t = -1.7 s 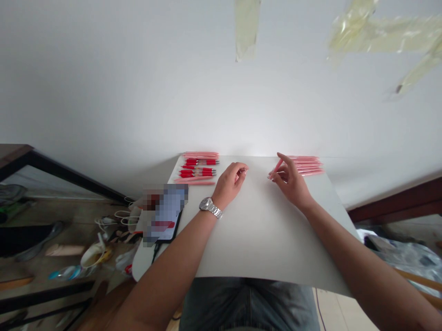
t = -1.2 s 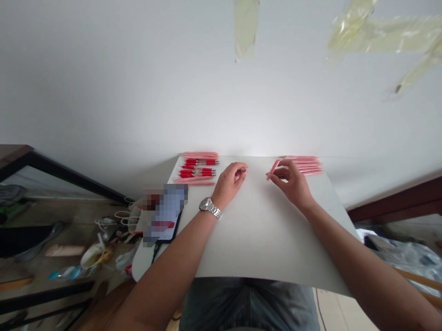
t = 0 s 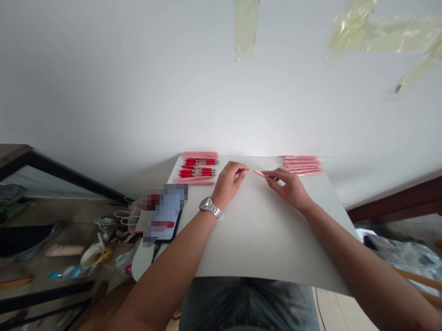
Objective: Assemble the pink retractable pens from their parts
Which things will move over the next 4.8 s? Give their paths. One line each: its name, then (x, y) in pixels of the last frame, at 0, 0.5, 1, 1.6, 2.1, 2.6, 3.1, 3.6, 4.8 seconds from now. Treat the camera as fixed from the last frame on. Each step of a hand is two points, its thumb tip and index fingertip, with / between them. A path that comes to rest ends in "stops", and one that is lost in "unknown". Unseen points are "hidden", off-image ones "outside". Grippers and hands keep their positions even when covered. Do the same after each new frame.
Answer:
left hand: (245, 172)/(249, 170) (247, 173)/(252, 172) (249, 174)/(253, 172) (250, 175)/(253, 172) (251, 175)/(250, 174) (251, 176)/(253, 175) (250, 175)/(253, 174) (247, 173)/(250, 172) (234, 171)/(236, 171)
right hand: (268, 179)/(262, 174) (267, 180)/(261, 176) (266, 181)/(260, 176) (266, 181)/(260, 177) (266, 182)/(260, 178) (266, 181)/(261, 178) (266, 181)/(262, 178) (267, 179)/(266, 176) (268, 177)/(271, 173)

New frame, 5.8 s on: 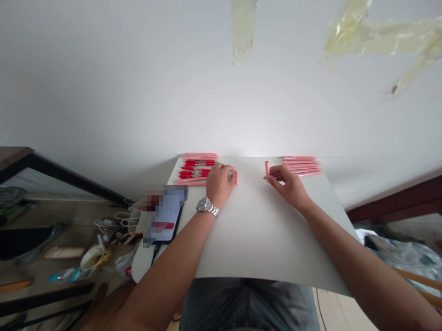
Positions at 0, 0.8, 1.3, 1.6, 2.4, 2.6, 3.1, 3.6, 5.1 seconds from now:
pink pen upper barrel: (267, 170) (267, 170) (267, 171) (270, 171) (273, 170) (273, 170) (274, 170) (272, 170) (277, 167)
white ink refill: hidden (232, 176) (232, 175) (232, 175) (232, 169) (233, 165) stops
right hand: (267, 178)/(269, 173) (267, 178)/(269, 174) (267, 179)/(269, 174) (269, 177)/(271, 166) (271, 175)/(278, 163) (272, 174)/(278, 163) (273, 173)/(279, 162) (270, 175)/(277, 166) (277, 172)/(284, 162)

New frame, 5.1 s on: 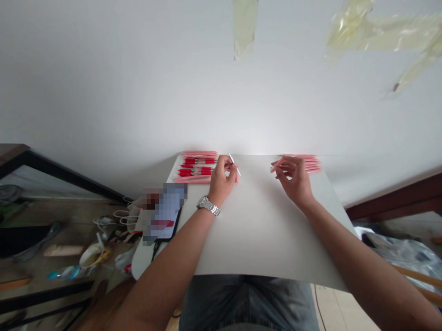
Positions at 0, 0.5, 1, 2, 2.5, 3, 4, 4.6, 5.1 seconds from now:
pink pen upper barrel: (277, 165) (274, 168) (271, 168) (262, 176) stops
white ink refill: (235, 165) (235, 166) (235, 164) (238, 164) (242, 166) (246, 169) stops
left hand: (237, 165)/(233, 166) (237, 164)/(233, 166) (236, 162)/(231, 164) (239, 164)/(235, 164) (244, 167)/(239, 166) (250, 172)/(247, 171) (252, 176)/(251, 172) (248, 169)/(247, 168) (248, 169)/(246, 169)
right hand: (277, 170)/(284, 160) (273, 172)/(279, 162) (271, 175)/(273, 158) (266, 180)/(261, 176) stops

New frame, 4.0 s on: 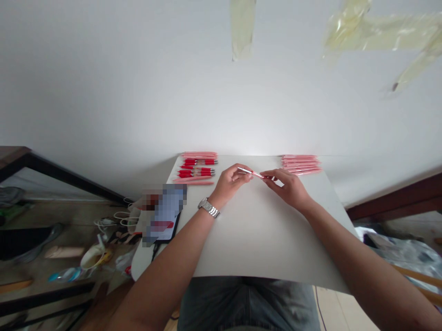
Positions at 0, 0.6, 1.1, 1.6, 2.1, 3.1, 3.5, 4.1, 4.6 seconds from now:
left hand: (252, 176)/(251, 173) (247, 170)/(247, 169) (247, 169)/(245, 170) (247, 170)/(247, 169) (247, 170)/(247, 169) (233, 170)/(235, 167) (233, 174)/(234, 173) stops

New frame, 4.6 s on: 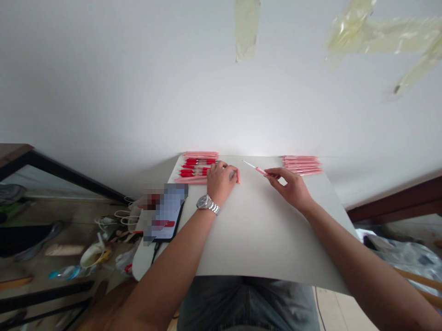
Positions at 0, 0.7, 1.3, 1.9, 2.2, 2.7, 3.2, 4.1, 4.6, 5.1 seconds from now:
small metal spring: (231, 175) (231, 175) hidden hidden hidden (235, 163) (238, 163) (242, 164) stops
left hand: (235, 174)/(237, 172) (235, 173)/(235, 174) (234, 173)/(234, 174) (234, 174)/(233, 175) (234, 170)/(234, 171) (232, 166)/(237, 163) (234, 161)/(234, 160) (240, 163)/(241, 161) (242, 164)/(242, 162) (244, 165)/(242, 165)

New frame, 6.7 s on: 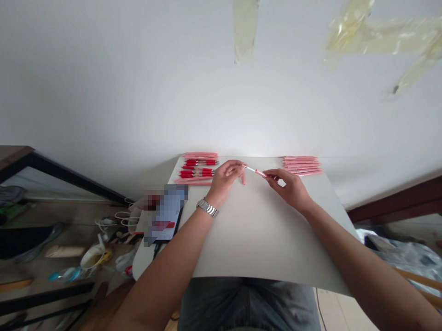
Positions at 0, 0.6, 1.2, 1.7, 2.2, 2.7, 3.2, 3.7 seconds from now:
pink pen front barrel: (243, 178) (243, 178) (243, 179) (243, 179) (241, 175) (235, 166) stops
left hand: (245, 168)/(243, 166) (245, 168)/(244, 166) (243, 176)/(246, 172) (245, 179)/(246, 178) (241, 177)/(245, 177) (237, 168)/(235, 160) (231, 160)/(227, 160) (231, 160)/(227, 159)

